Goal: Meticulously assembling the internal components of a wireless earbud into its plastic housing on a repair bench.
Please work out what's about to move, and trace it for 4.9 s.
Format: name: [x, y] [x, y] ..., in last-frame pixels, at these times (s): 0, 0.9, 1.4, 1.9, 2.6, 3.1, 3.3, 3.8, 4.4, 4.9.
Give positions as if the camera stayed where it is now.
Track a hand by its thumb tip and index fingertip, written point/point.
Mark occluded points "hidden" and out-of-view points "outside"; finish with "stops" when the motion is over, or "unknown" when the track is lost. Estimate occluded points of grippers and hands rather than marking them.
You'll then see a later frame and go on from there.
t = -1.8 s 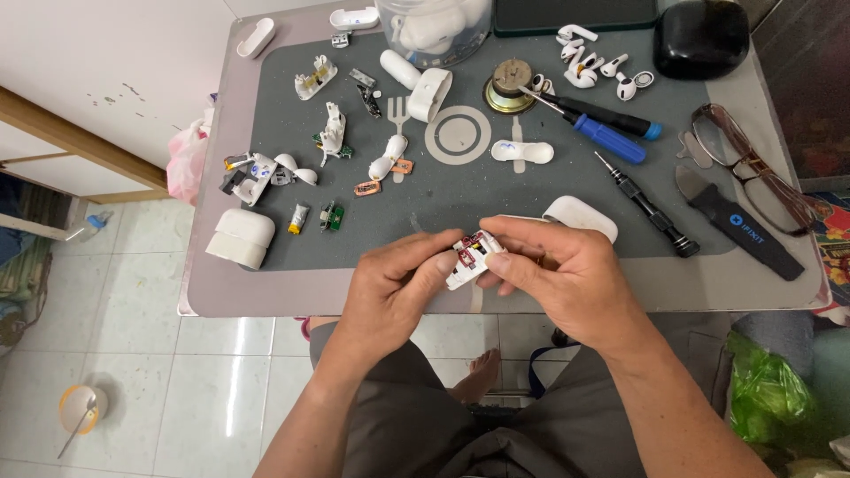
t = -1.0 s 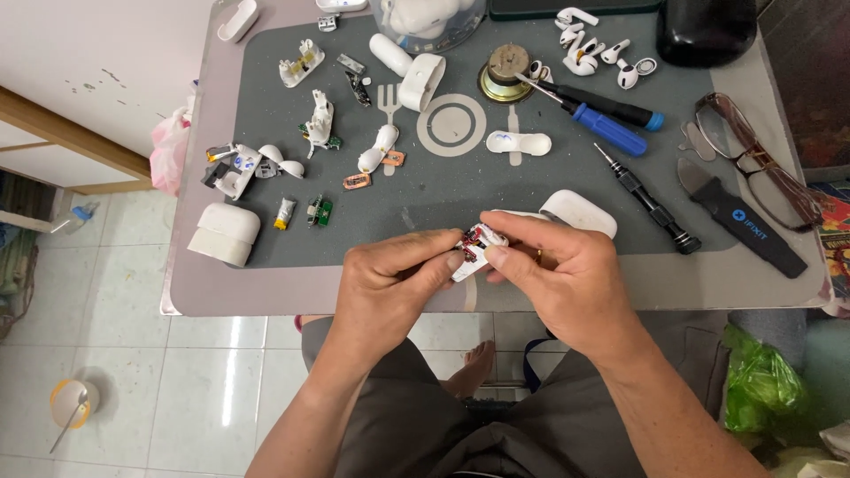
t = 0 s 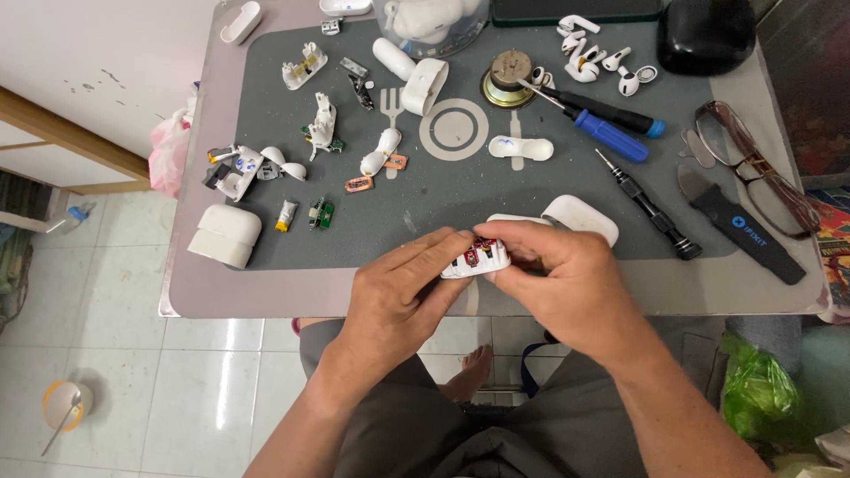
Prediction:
white plastic housing with red circuit board: [475, 259] [448, 241] [441, 243] stops
black precision screwdriver: [649, 206] [649, 206] [662, 208] [702, 205] [702, 156] [494, 56] [515, 66] [503, 94] [499, 95] [490, 168]
left hand: [471, 276]/[473, 237] [436, 254]/[445, 238] [437, 260]/[437, 240] [440, 255]/[438, 241] [434, 251]/[436, 239] [435, 256]/[429, 234] stops
right hand: [497, 267]/[481, 223] [644, 233]/[654, 219] [679, 222]/[689, 217] [725, 192]/[734, 152] [686, 143]/[727, 64] [476, 41]/outside [491, 57]/outside [490, 85]/[482, 20] [487, 88]/[482, 21] [474, 149]/[470, 65]

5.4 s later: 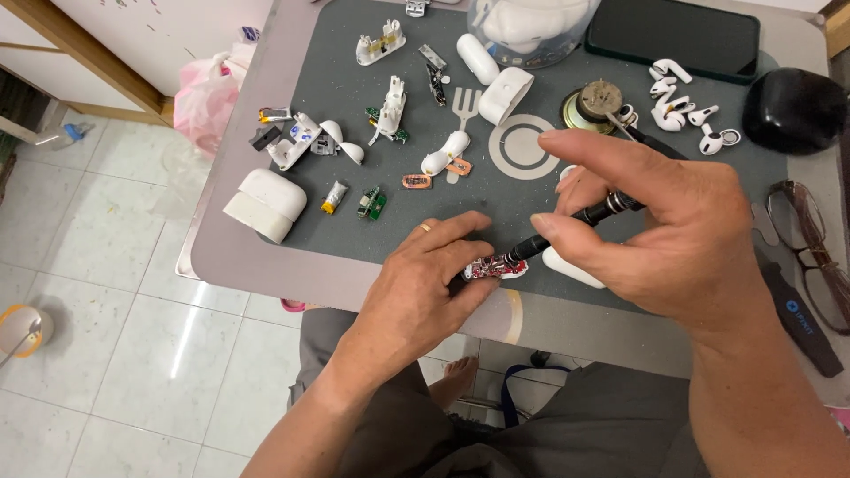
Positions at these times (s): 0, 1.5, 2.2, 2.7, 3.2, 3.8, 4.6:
black precision screwdriver: [563, 230] [551, 221] [571, 209] [568, 209] [569, 219] [564, 237] [561, 262]
right hand: [542, 206]/[549, 143] [541, 197]/[539, 138] [565, 177]/[568, 118] [563, 179]/[568, 119] [561, 187]/[570, 127] [540, 211]/[562, 159] [540, 241]/[556, 190]

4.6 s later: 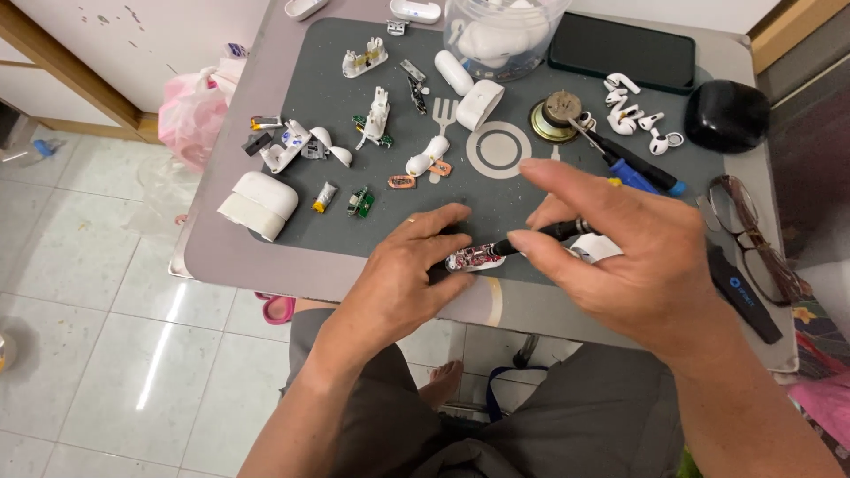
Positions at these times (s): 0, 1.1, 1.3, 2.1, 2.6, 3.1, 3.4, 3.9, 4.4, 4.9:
white plastic housing with red circuit board: [475, 258] [472, 259] [471, 258] [455, 268] [452, 268] [448, 268] [448, 268] [447, 267] [446, 266] [457, 266]
black precision screwdriver: [538, 238] [514, 258] [504, 259] hidden hidden hidden hidden hidden hidden [477, 256]
left hand: [472, 276]/[474, 242] [469, 266]/[470, 252] [469, 267]/[472, 252] [463, 278]/[486, 265] [464, 274]/[477, 274] [463, 268]/[472, 270] [455, 270]/[463, 277] [464, 271]/[479, 268] [459, 269]/[468, 270] [462, 273]/[485, 254]
right hand: [519, 222]/[531, 173] [484, 248]/[475, 213] [473, 245]/[463, 213] [460, 261]/[412, 232] [434, 248]/[424, 223] [451, 239]/[417, 217] [440, 250]/[413, 227] [443, 242]/[418, 214] [448, 250]/[416, 221] [447, 253]/[420, 197]

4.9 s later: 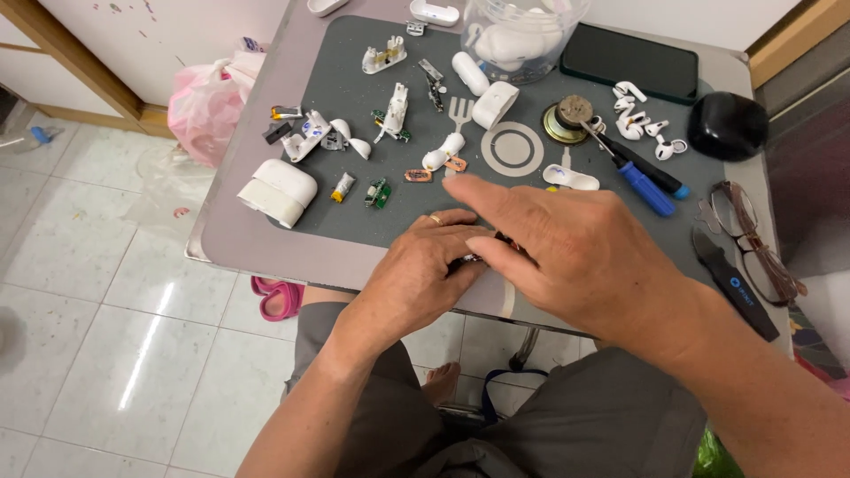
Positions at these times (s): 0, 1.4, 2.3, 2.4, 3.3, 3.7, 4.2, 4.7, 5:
white plastic housing with red circuit board: [478, 255] [500, 247] [506, 244] stops
black precision screwdriver: [507, 240] [596, 124] [585, 116] [579, 119] [624, 155] [596, 199] [590, 200] stops
left hand: [483, 262]/[506, 244] [487, 258]/[504, 225] [500, 257]/[510, 232] [501, 258]/[510, 231] [497, 258]/[508, 222] [500, 257]/[512, 222] stops
right hand: [475, 239]/[457, 181] [592, 109]/[614, 51] [581, 108]/[595, 63] [571, 112]/[588, 66] [625, 122]/[640, 67] [591, 172]/[584, 136] [581, 173]/[573, 143] stops

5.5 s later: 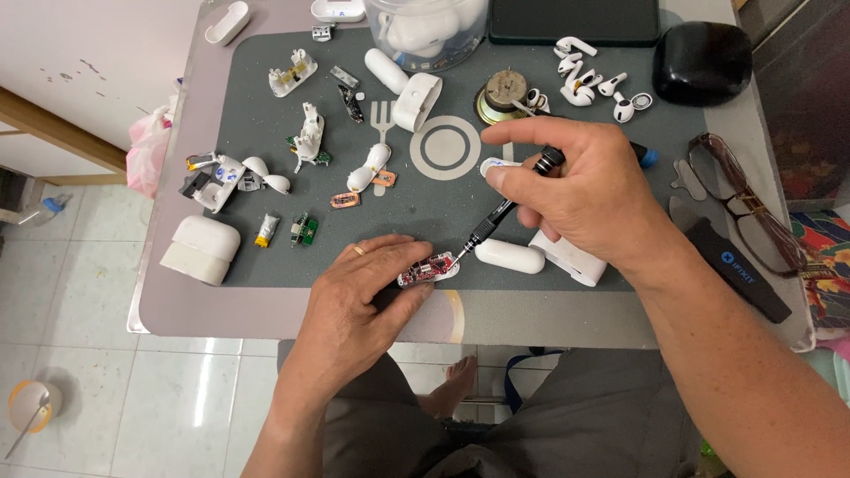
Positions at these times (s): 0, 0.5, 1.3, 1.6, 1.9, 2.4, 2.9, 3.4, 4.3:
left hand: [427, 287]/[430, 251] [427, 287]/[430, 250] [427, 286]/[429, 252] [429, 284]/[430, 250] [449, 288]/[438, 242] [440, 278]/[435, 247] [434, 275]/[436, 247] [439, 279]/[435, 247] [443, 283]/[445, 265]
right hand: [489, 173]/[479, 144] [489, 173]/[478, 146] [492, 170]/[483, 147] [495, 171]/[486, 149] [501, 171]/[483, 128] [509, 183]/[492, 118] [512, 200]/[487, 131] stops

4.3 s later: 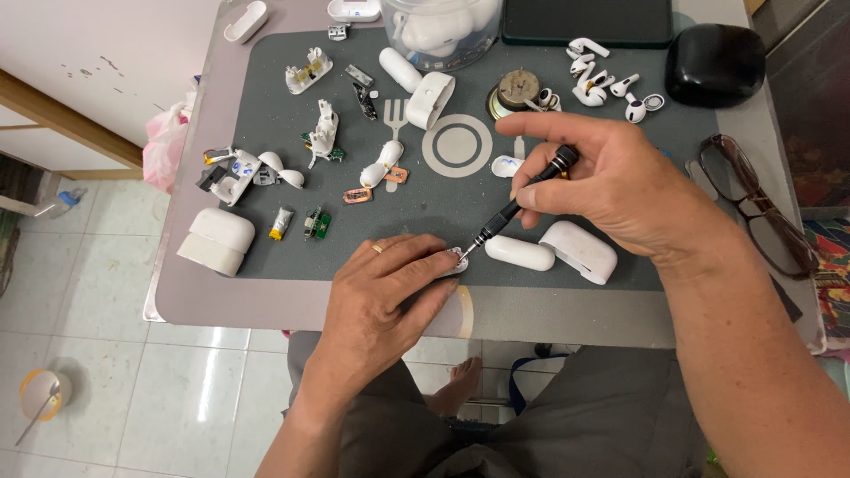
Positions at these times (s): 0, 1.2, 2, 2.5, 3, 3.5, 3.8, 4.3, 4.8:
black precision screwdriver: [519, 202] [519, 202] [517, 201] [524, 202] [509, 204] [502, 210] [504, 209] [510, 222] [502, 236]
left hand: [454, 278]/[457, 260] [451, 272]/[451, 256] [452, 273]/[453, 253] [453, 272]/[453, 254] [465, 283]/[454, 262] [445, 264]/[444, 258] [439, 260]/[442, 255] [437, 255]/[438, 254] [437, 253]/[437, 256]
right hand: [520, 200]/[496, 130] [520, 198]/[493, 135] [521, 196]/[492, 135] [529, 197]/[496, 133] [519, 199]/[490, 131] [515, 205]/[482, 137] [512, 199]/[489, 131] [509, 207]/[509, 138] [499, 228]/[496, 171]

